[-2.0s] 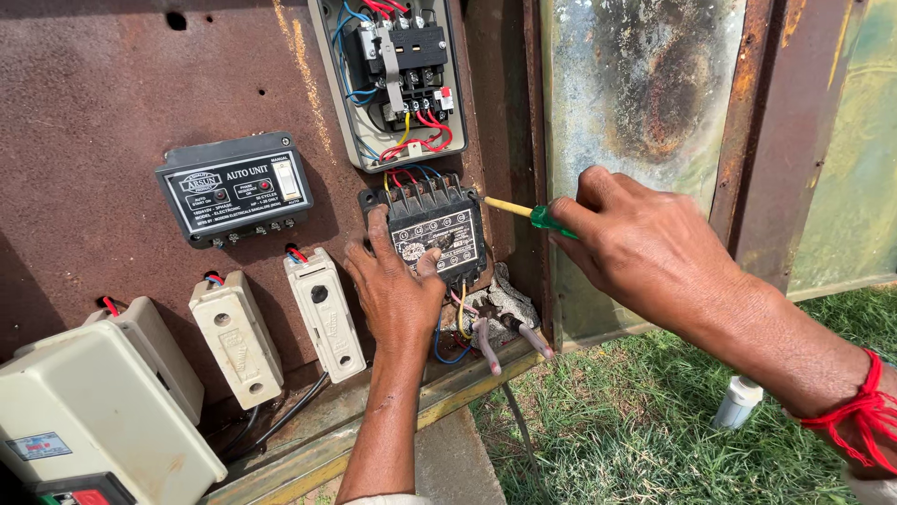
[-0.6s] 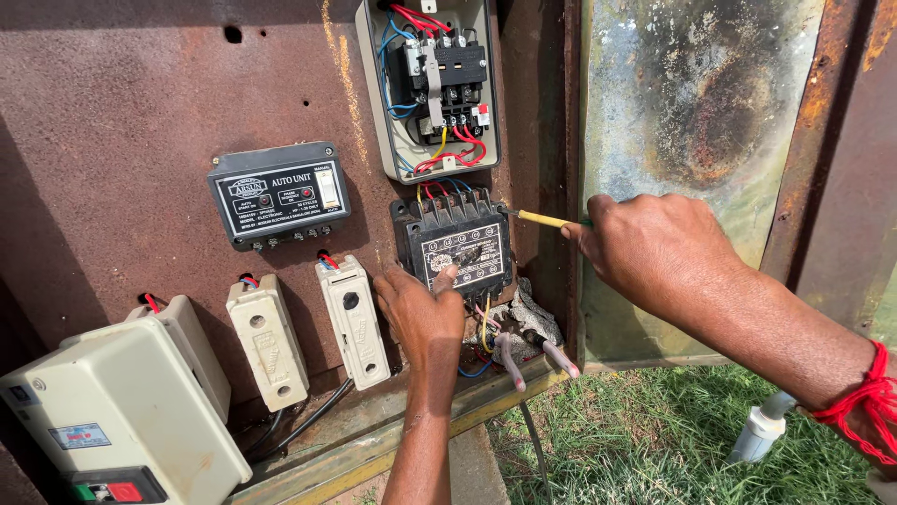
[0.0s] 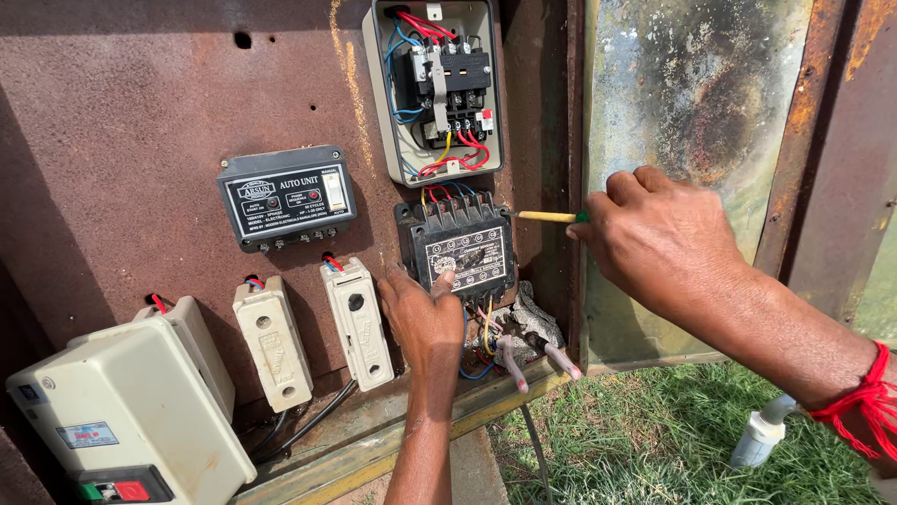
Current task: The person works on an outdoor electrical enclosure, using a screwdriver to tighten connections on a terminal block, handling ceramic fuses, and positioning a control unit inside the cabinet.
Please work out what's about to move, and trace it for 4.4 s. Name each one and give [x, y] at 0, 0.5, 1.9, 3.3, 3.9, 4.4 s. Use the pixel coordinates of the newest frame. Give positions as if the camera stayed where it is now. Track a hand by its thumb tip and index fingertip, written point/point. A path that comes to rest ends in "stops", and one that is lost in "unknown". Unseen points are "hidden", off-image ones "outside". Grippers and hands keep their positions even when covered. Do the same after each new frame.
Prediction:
screwdriver with green handle and yellow shaft: [568, 217] [556, 226] [565, 223] [559, 234] [561, 235] [572, 278]
left hand: [447, 275]/[392, 269] [444, 275]/[399, 272] [440, 282]/[396, 275] [432, 298]/[404, 284] [431, 305]/[408, 282] [425, 311]/[411, 285]
right hand: [571, 236]/[605, 212] [578, 235]/[618, 235] [565, 240]/[601, 221] [586, 238]/[582, 210] [582, 252]/[618, 249] [586, 308]/[621, 293]

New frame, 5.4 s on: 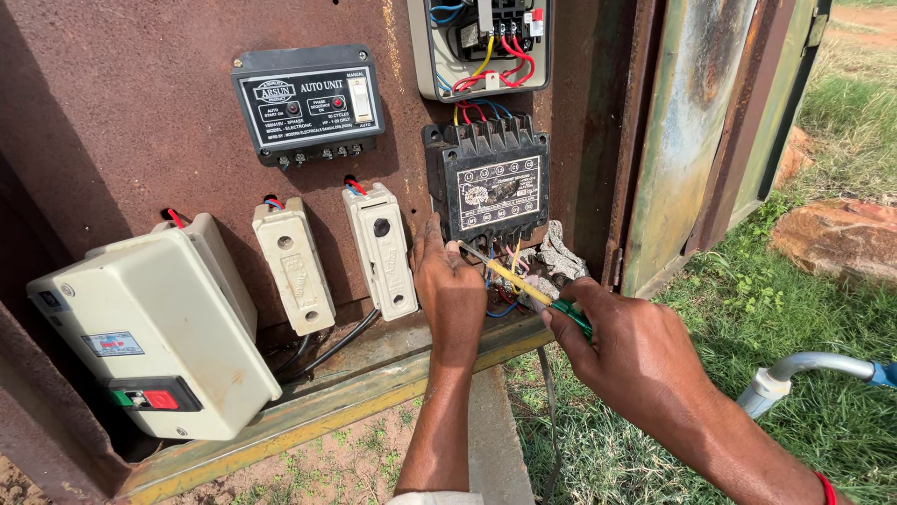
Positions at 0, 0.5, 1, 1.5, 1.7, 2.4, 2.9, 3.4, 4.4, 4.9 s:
screwdriver with green handle and yellow shaft: [541, 297] [530, 284] [512, 293] [516, 281] [502, 289] [514, 282] [513, 287] [497, 278] [513, 277] [505, 277]
left hand: [451, 249]/[434, 218] [467, 286]/[435, 238] [479, 308]/[447, 258] [475, 293]/[441, 246] [488, 310]/[471, 273] [490, 303]/[441, 248] [490, 292]/[443, 246] stops
right hand: [547, 318]/[569, 300] [540, 315]/[577, 304] [517, 315]/[551, 290] [528, 305]/[576, 315] [501, 312]/[540, 281] [523, 315]/[561, 286] [522, 312]/[556, 289] [511, 296]/[534, 282] [518, 312]/[562, 289] [526, 294]/[535, 267]

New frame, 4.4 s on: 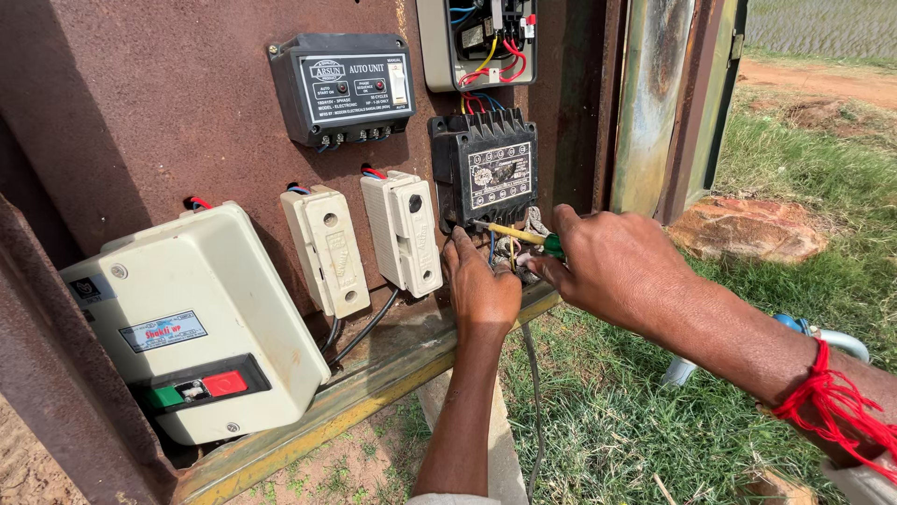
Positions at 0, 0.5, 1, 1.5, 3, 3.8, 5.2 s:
left hand: [502, 265]/[448, 229] [504, 268]/[449, 229] [503, 266]/[449, 228] [498, 263]/[450, 228] [471, 198]/[441, 154] [524, 258]/[534, 227] [518, 253]/[519, 238]
right hand: [546, 270]/[581, 245] [562, 245]/[567, 221] [545, 255]/[575, 236] [549, 258]/[586, 251] [547, 258]/[579, 267] [587, 281]/[573, 244] [557, 274]/[567, 250]

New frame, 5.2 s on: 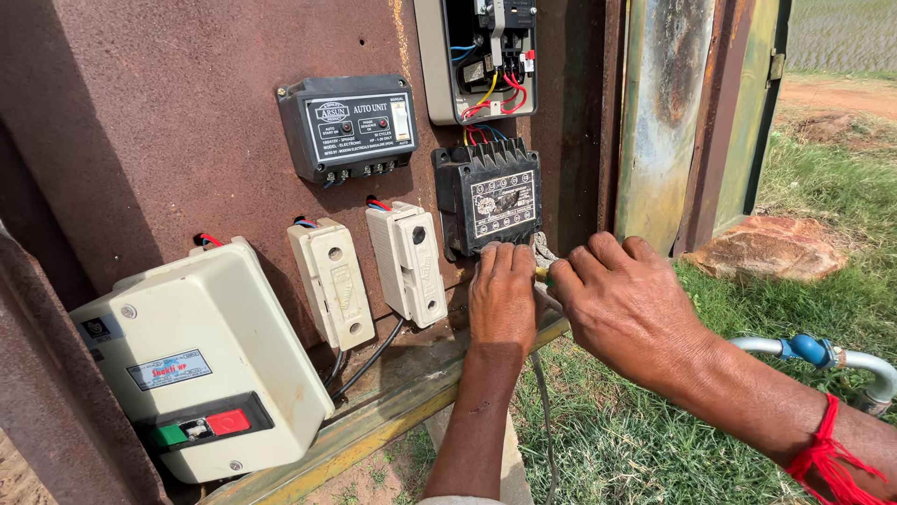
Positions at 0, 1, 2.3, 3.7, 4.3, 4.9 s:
screwdriver with green handle and yellow shaft: [541, 274] [547, 280] [638, 185] [621, 175] [612, 162] [616, 157]
left hand: [525, 278]/[525, 263] [496, 285]/[491, 240] [530, 216]/[543, 159] [533, 221]/[548, 167] [548, 237]/[545, 169] [542, 232]/[551, 181]
right hand: [562, 302]/[573, 277] [558, 300]/[591, 305] [651, 197]/[650, 186] [634, 185]/[646, 173] [635, 185]/[644, 147] [630, 180]/[648, 169]

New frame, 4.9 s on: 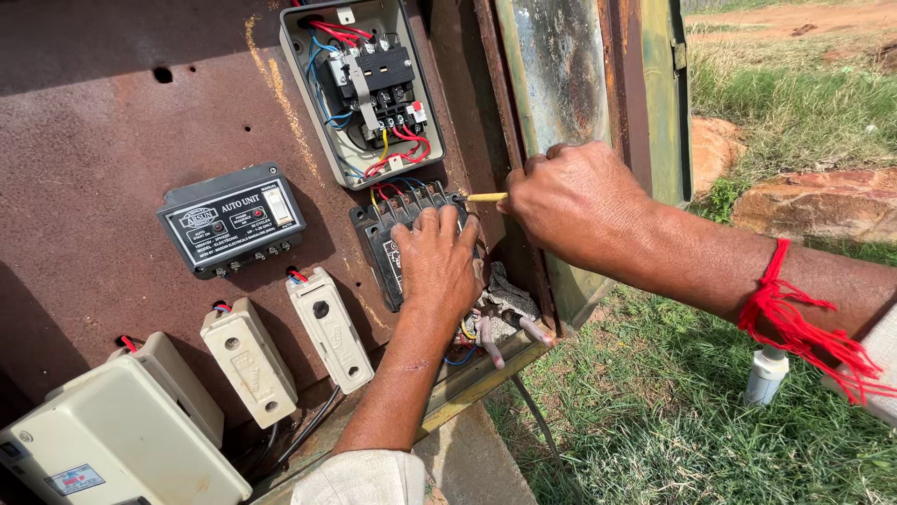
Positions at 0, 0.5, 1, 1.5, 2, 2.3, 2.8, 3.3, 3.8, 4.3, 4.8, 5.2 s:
screwdriver with green handle and yellow shaft: [500, 196] [510, 209] [498, 201] [495, 205] [503, 199] [492, 201] [500, 203] [507, 211] [520, 209] [554, 290] [540, 293] [530, 290]
left hand: [469, 268]/[468, 217] [461, 255]/[457, 229] [463, 259]/[457, 229] [462, 251]/[456, 218] [464, 255]/[458, 220] [464, 253]/[458, 221] [468, 256]/[458, 227] [465, 255]/[461, 221] [452, 258]/[465, 209] [470, 286]/[467, 218] [482, 286]/[470, 216] [479, 287]/[469, 220]
right hand: [517, 217]/[537, 202] [523, 225]/[558, 218] [532, 217]/[532, 180] [526, 216]/[522, 189] [516, 216]/[547, 201] [518, 215]/[523, 191] [520, 211]/[556, 205] [521, 233]/[553, 220] [526, 225]/[547, 207] [557, 304]/[553, 283] [554, 318]/[557, 297] [565, 320]/[549, 283]

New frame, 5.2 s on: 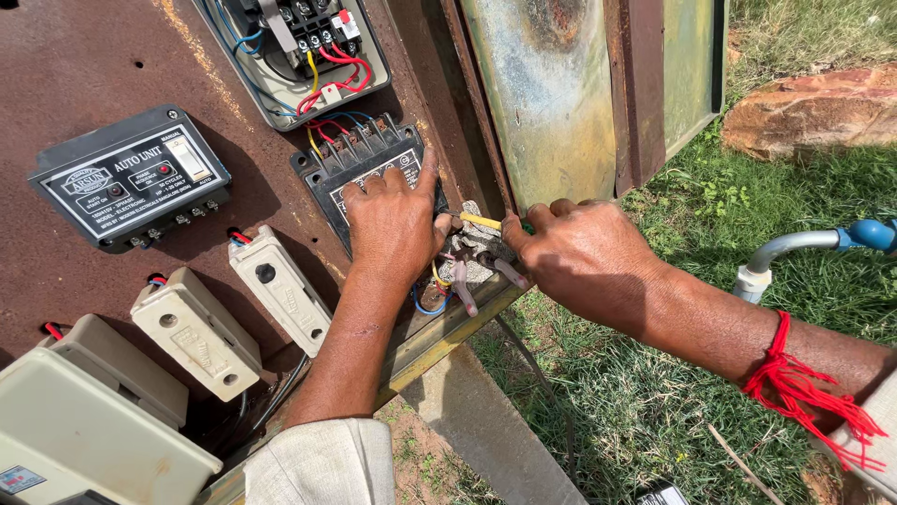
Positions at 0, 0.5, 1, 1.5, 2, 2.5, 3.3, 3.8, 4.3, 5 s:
screwdriver with green handle and yellow shaft: [496, 224] [490, 212] [508, 222] [495, 221] [499, 220] [505, 217] [494, 223] [491, 219] [500, 222] [470, 250]
left hand: [446, 225]/[426, 148] [446, 222]/[427, 148] [440, 225]/[421, 154] [447, 226]/[421, 154] [444, 226]/[419, 151] [422, 231]/[421, 163] [385, 224]/[390, 169] [389, 232]/[386, 181] [391, 235]/[389, 185] [430, 266]/[415, 251]
right hand: [537, 255]/[518, 215] [524, 243]/[523, 211] [517, 241]/[535, 226] [517, 231]/[540, 240] [511, 231]/[540, 222] [524, 247]/[530, 195] [513, 245]/[524, 205] [506, 260]/[515, 203] [505, 235]/[532, 216] [483, 259]/[504, 263]

